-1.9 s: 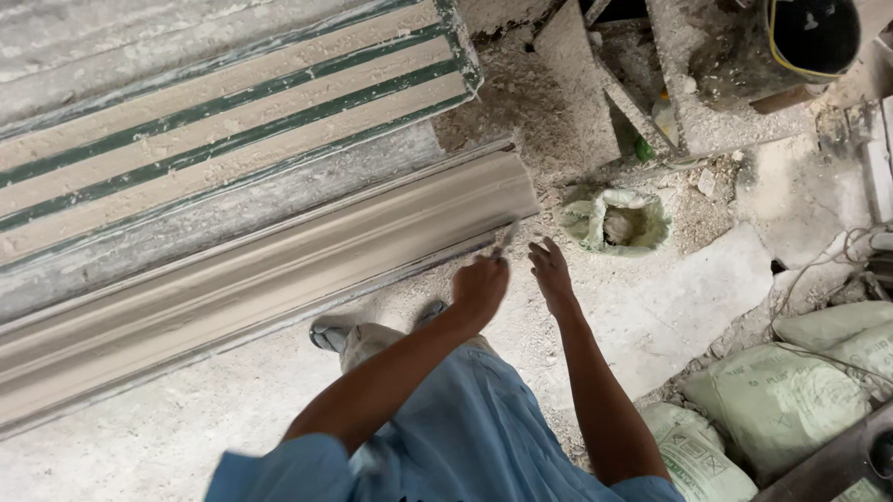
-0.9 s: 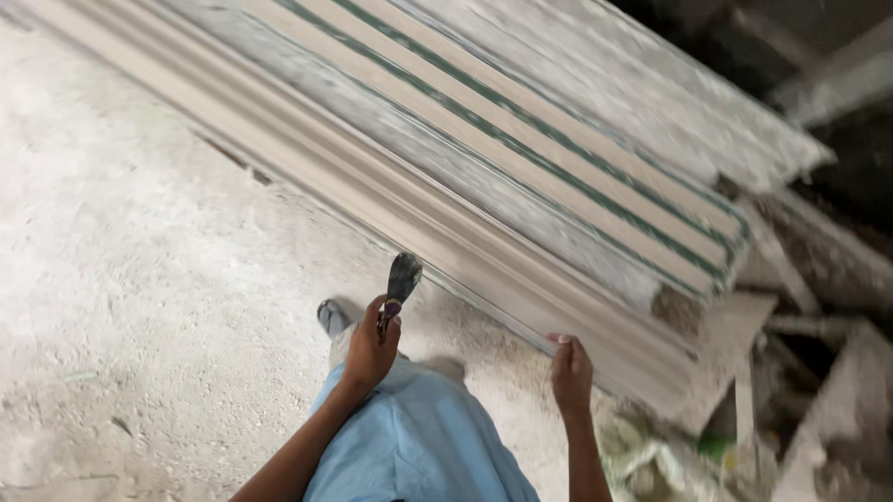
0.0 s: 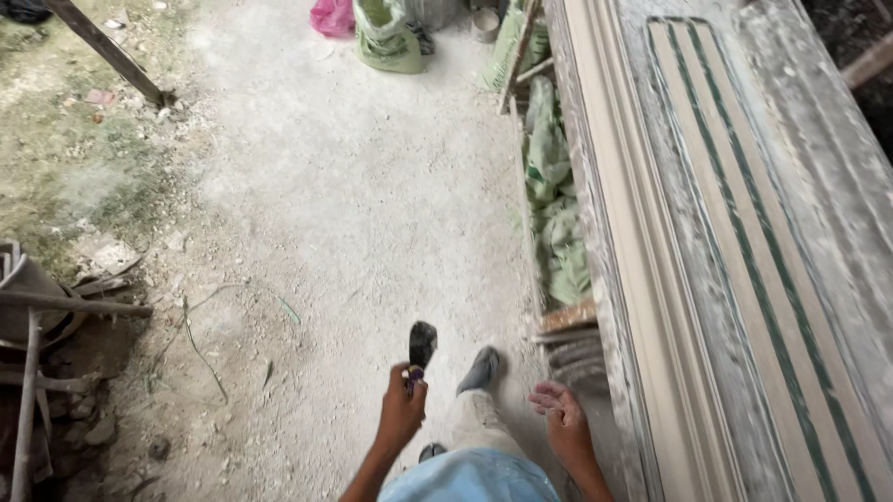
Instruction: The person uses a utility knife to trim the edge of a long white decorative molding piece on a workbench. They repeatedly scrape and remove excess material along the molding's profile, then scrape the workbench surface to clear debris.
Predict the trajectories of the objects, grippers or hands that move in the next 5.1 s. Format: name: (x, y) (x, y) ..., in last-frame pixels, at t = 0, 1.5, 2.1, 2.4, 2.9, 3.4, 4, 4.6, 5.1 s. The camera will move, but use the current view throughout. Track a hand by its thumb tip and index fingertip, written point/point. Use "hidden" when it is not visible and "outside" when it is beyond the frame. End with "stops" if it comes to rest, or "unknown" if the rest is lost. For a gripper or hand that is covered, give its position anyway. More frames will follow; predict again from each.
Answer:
metal putty knife: (419, 356) (531, 67) (541, 84) (540, 79) (544, 76) (543, 77) (545, 79) (540, 86) (539, 83)
left hand: (423, 383)/(413, 369) (513, 77)/(523, 64) (524, 84)/(532, 83) (524, 79)/(530, 82) (527, 73)/(537, 72) (523, 74)/(532, 79) (529, 78)/(537, 79) (517, 85)/(535, 82) (522, 80)/(528, 84)
right hand: (555, 409)/(541, 386) (572, 127)/(571, 123) (542, 91)/(583, 77) (541, 96)/(580, 81) (547, 92)/(584, 80) (543, 90)/(580, 83) (548, 86)/(585, 79) (557, 74)/(571, 75) (541, 77)/(561, 64)

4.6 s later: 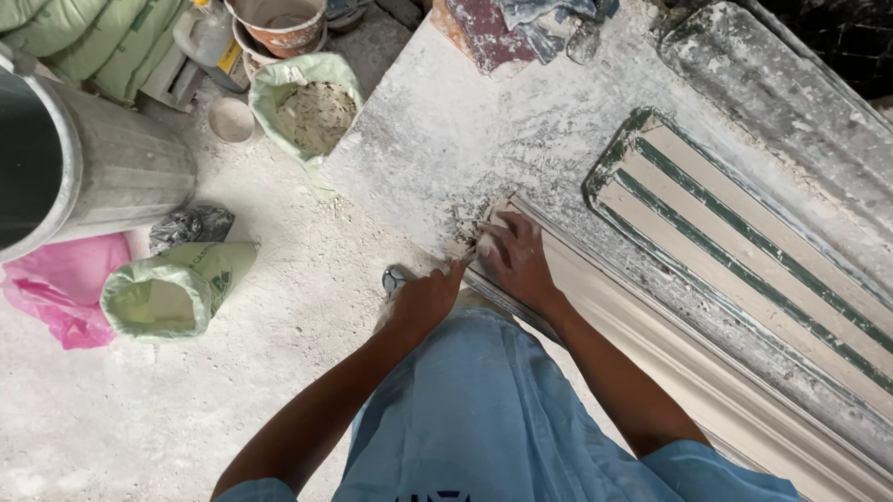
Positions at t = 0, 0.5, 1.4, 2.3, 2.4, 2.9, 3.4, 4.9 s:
metal putty knife: (465, 258) (465, 262) (468, 249) (452, 190) (448, 193) (451, 231) (460, 238) (468, 225)
left hand: (446, 284)/(454, 257) (452, 285)/(456, 273) (460, 283)/(464, 258) (436, 208)/(437, 189) (437, 210)/(437, 192) (433, 247)/(442, 224) (439, 255)/(444, 237) (440, 235)/(447, 228)
right hand: (483, 250)/(488, 226) (473, 273)/(474, 235) (475, 257)/(493, 208) (451, 234)/(464, 225) (465, 235)/(476, 232) (482, 231)/(492, 242) (482, 252)/(487, 251) (483, 248)/(491, 247)

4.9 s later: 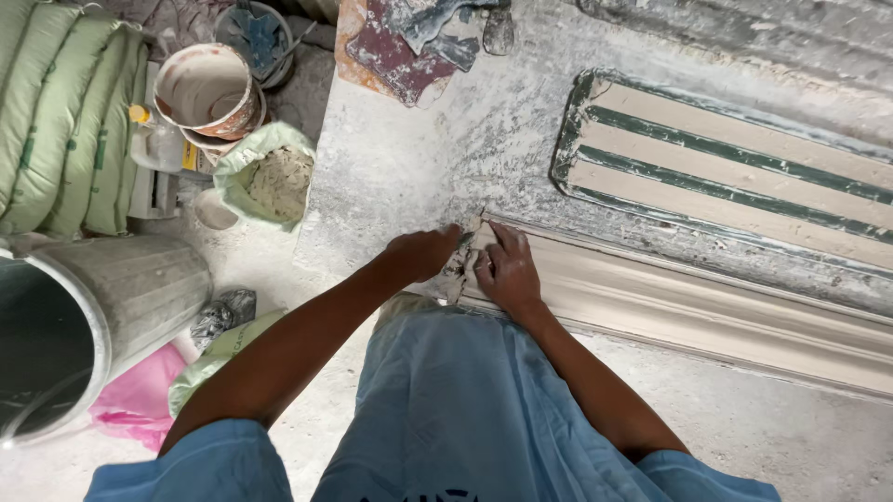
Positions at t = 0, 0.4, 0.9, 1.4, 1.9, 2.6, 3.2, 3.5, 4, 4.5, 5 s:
metal putty knife: (460, 237) (439, 232) (427, 234) (412, 261) (449, 249) (468, 239) (467, 239) (471, 238) (479, 235) (473, 251) (467, 266)
left hand: (438, 257)/(442, 246) (434, 249)/(425, 238) (432, 251)/(417, 240) (416, 277)/(406, 275) (437, 271)/(437, 250) (461, 258)/(457, 250) (452, 259)/(457, 244) (484, 259)/(474, 243) (462, 257)/(460, 249) (474, 238)/(473, 231) (457, 282)/(453, 272)
right hand: (482, 257)/(490, 252) (454, 283)/(458, 273) (449, 278)/(452, 268) (452, 283)/(457, 267) (476, 280)/(473, 269) (485, 262)/(493, 241) (489, 260)/(503, 255) (493, 262)/(504, 255) (492, 263)/(502, 256) (491, 262)/(503, 260) (492, 244)/(495, 239)

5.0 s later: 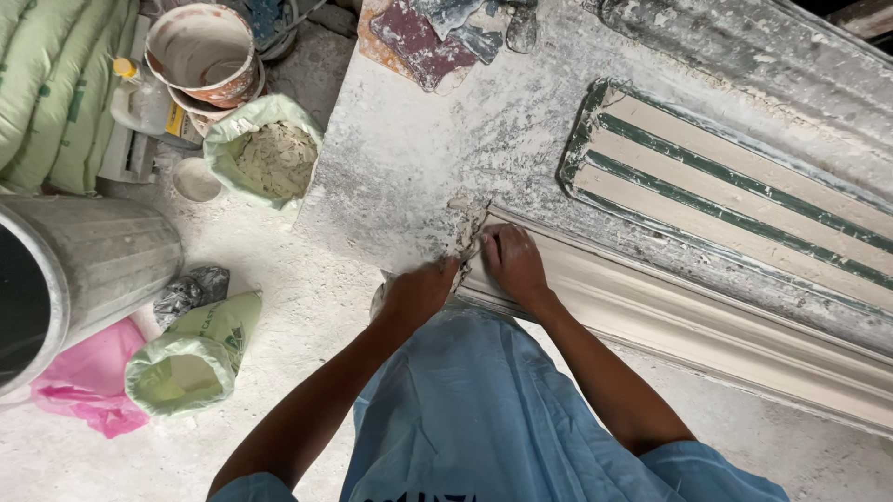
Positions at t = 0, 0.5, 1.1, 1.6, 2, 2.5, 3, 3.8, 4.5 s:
metal putty knife: (459, 261) (470, 252) (468, 242) (471, 242) (475, 235) (465, 239) (472, 232) (429, 252) (453, 241)
left hand: (447, 276)/(444, 265) (456, 270)/(450, 264) (451, 263)/(454, 248) (457, 267)/(452, 258) (463, 260)/(463, 249) (451, 257)/(451, 245) (462, 262)/(461, 252) (442, 262)/(427, 247) (437, 259)/(439, 246)
right hand: (487, 240)/(489, 235) (490, 238)/(489, 230) (486, 236)/(489, 228) (483, 236)/(483, 229) (484, 234)/(483, 227) (483, 230)/(488, 227) (483, 231)/(482, 228) (473, 242)/(478, 229) (478, 244)/(475, 249)

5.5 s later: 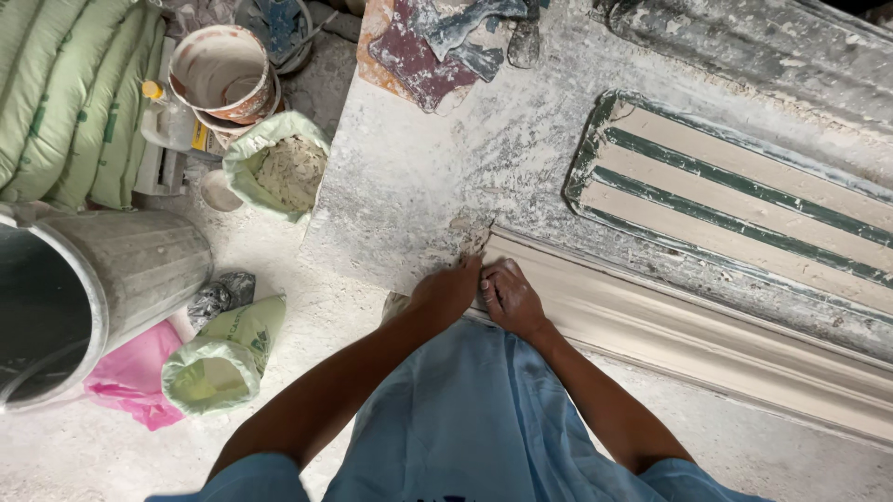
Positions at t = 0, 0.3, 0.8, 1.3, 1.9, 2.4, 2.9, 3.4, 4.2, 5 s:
metal putty knife: (480, 254) (485, 243) (492, 226) (469, 270) (465, 267) (476, 263) (471, 263) (480, 254) stops
left hand: (471, 278)/(469, 269) (465, 266)/(468, 253) (476, 254)/(472, 238) (453, 285)/(451, 278) (447, 277)/(455, 268) (457, 280)/(460, 274) (457, 278)/(455, 269) (472, 272)/(473, 267) (468, 286)/(471, 269) (466, 277)/(470, 263)
right hand: (484, 281)/(486, 284) (485, 279)/(486, 282) (490, 274)/(496, 282) (491, 279)/(503, 277) (503, 278)/(501, 277) (499, 270)/(498, 267) (499, 255)/(507, 252) (499, 250)/(504, 246) (503, 248)/(509, 247) (497, 247)/(499, 241)

